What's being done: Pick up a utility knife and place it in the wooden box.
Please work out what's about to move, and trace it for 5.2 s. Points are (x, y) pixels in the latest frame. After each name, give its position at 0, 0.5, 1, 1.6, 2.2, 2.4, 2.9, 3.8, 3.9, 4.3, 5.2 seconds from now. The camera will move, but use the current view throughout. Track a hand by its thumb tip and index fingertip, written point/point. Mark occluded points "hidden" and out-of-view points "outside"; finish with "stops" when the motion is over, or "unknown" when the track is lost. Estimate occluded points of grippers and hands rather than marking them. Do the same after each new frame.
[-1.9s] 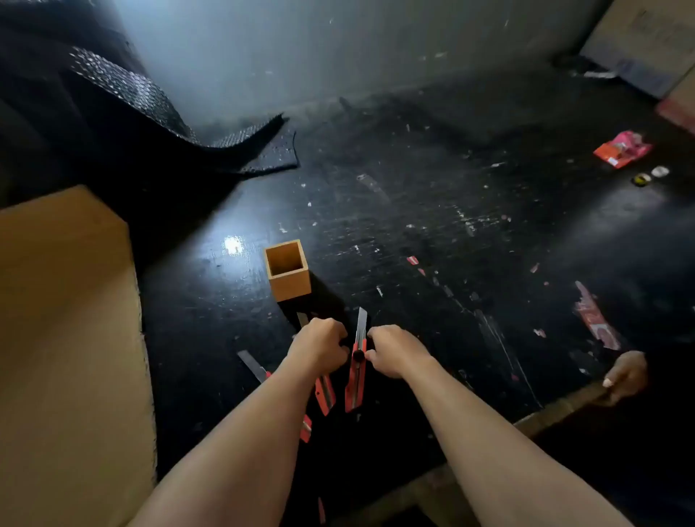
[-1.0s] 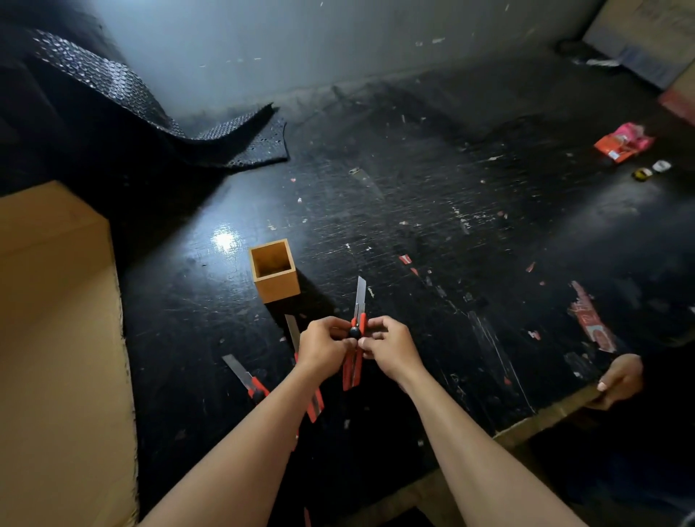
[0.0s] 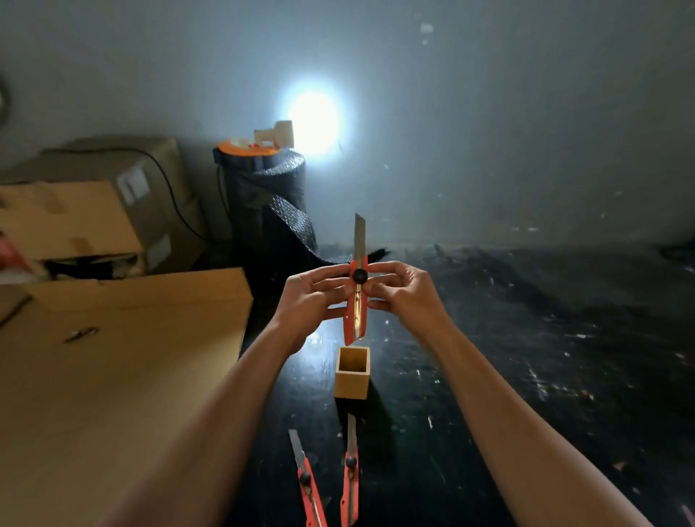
red utility knife: (358, 285) (345, 262) (352, 256) (345, 262) (353, 256) (352, 253) (354, 249) (351, 257) (351, 260) (355, 286) (357, 338)
left hand: (349, 290)/(352, 271) (334, 269)/(338, 246) (342, 248)/(348, 235) (336, 245)/(341, 234) (345, 240)/(348, 227) (344, 237)/(348, 224) (346, 236)/(350, 221) (342, 244)/(344, 230) (341, 245)/(343, 233) (346, 276)/(352, 263) (359, 376)/(334, 341)
right hand: (367, 282)/(368, 270) (353, 253)/(346, 247) (356, 248)/(352, 240) (348, 287)/(344, 279) (350, 281)/(351, 272) (354, 275)/(351, 267) (349, 277)/(351, 264) (361, 272)/(348, 260) (357, 269)/(351, 259) (357, 264)/(355, 252) (360, 328)/(358, 325)

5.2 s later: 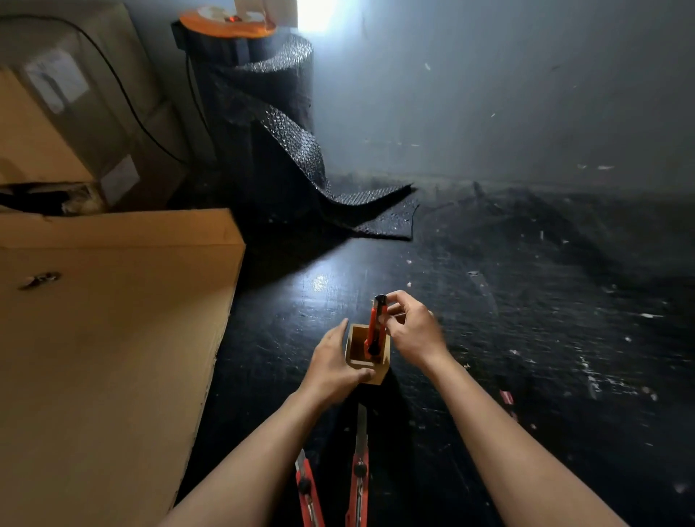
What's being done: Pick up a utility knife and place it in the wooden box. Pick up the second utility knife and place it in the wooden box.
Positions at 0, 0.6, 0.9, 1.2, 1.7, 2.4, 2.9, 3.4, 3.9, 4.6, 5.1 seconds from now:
red utility knife: (377, 326) (373, 334) (383, 342) stops
red utility knife: (359, 472) (359, 472) (359, 472) (359, 472) (366, 503) (391, 464) (438, 341) (483, 276) (497, 281) (464, 257) (471, 243)
left hand: (376, 371)/(345, 318) (374, 365)/(357, 327) (370, 363)/(334, 320) (352, 411)/(342, 378) (364, 509)/(368, 492) (372, 455)/(378, 429) (396, 326)/(408, 286) (411, 282)/(429, 230) (414, 261)/(439, 210) (412, 246)/(420, 197) (419, 240)/(429, 186)
right hand: (382, 311)/(379, 307) (382, 325)/(376, 316) (399, 328)/(403, 302) (396, 394)/(400, 373) (372, 518)/(371, 484) (385, 459)/(385, 440) (418, 313)/(425, 294) (456, 225)/(446, 209) (465, 222)/(464, 221) (440, 281)/(447, 259) (450, 274)/(441, 263)

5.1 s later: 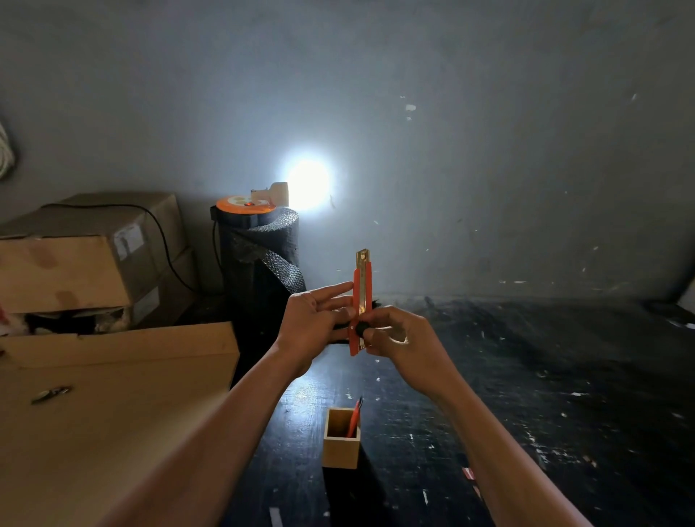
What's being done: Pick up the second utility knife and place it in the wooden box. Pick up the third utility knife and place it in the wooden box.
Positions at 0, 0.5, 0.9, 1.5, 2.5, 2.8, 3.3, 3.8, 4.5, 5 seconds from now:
red utility knife: (362, 302) (361, 302) (358, 313) (350, 352) (334, 409) (342, 417) stops
red utility knife: (275, 518) (275, 518) (275, 518) (275, 518) (275, 518) (275, 518) (275, 518) outside (289, 519) (336, 409)
left hand: (352, 312)/(355, 287) (350, 313)/(353, 288) (350, 329)/(351, 302) (333, 372)/(333, 354) (332, 436)/(327, 414) (327, 436)/(321, 416) (287, 510)/(290, 487) outside outside/(311, 510) (340, 409)/(348, 382)
right hand: (365, 325)/(359, 318) (364, 324)/(361, 311) (370, 322)/(363, 318) (355, 336)/(356, 331) (344, 398)/(341, 399) (358, 388)/(353, 374) (330, 466)/(329, 460) outside outside/(315, 517) (355, 379)/(358, 376)

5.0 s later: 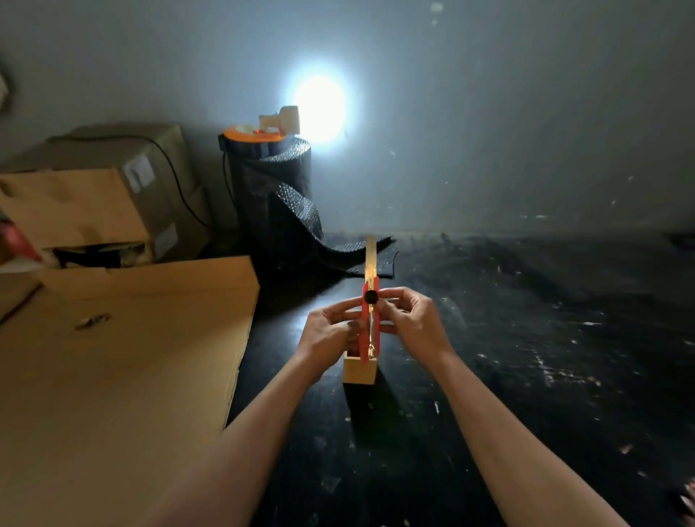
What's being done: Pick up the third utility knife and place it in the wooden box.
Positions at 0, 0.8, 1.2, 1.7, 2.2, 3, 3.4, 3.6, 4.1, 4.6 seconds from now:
red utility knife: (370, 303) (372, 247) (373, 244) (377, 239) (378, 239) (377, 268) (370, 287) (367, 297) (363, 317) (357, 336)
left hand: (361, 329)/(368, 305) (363, 257)/(371, 237) (361, 252)/(368, 234) (367, 247)/(372, 226) (368, 248)/(371, 225) (366, 276)/(373, 255) (361, 296)/(366, 276) (354, 308)/(358, 293) (350, 352)/(336, 334) (348, 358)/(346, 348)
right hand: (376, 301)/(378, 299) (382, 252)/(377, 250) (380, 268)/(377, 264) (382, 261)/(380, 255) (380, 263)/(377, 258) (383, 258)/(387, 242) (374, 272)/(375, 268) (370, 286)/(371, 282) (364, 311)/(368, 311) (362, 338)/(360, 335)

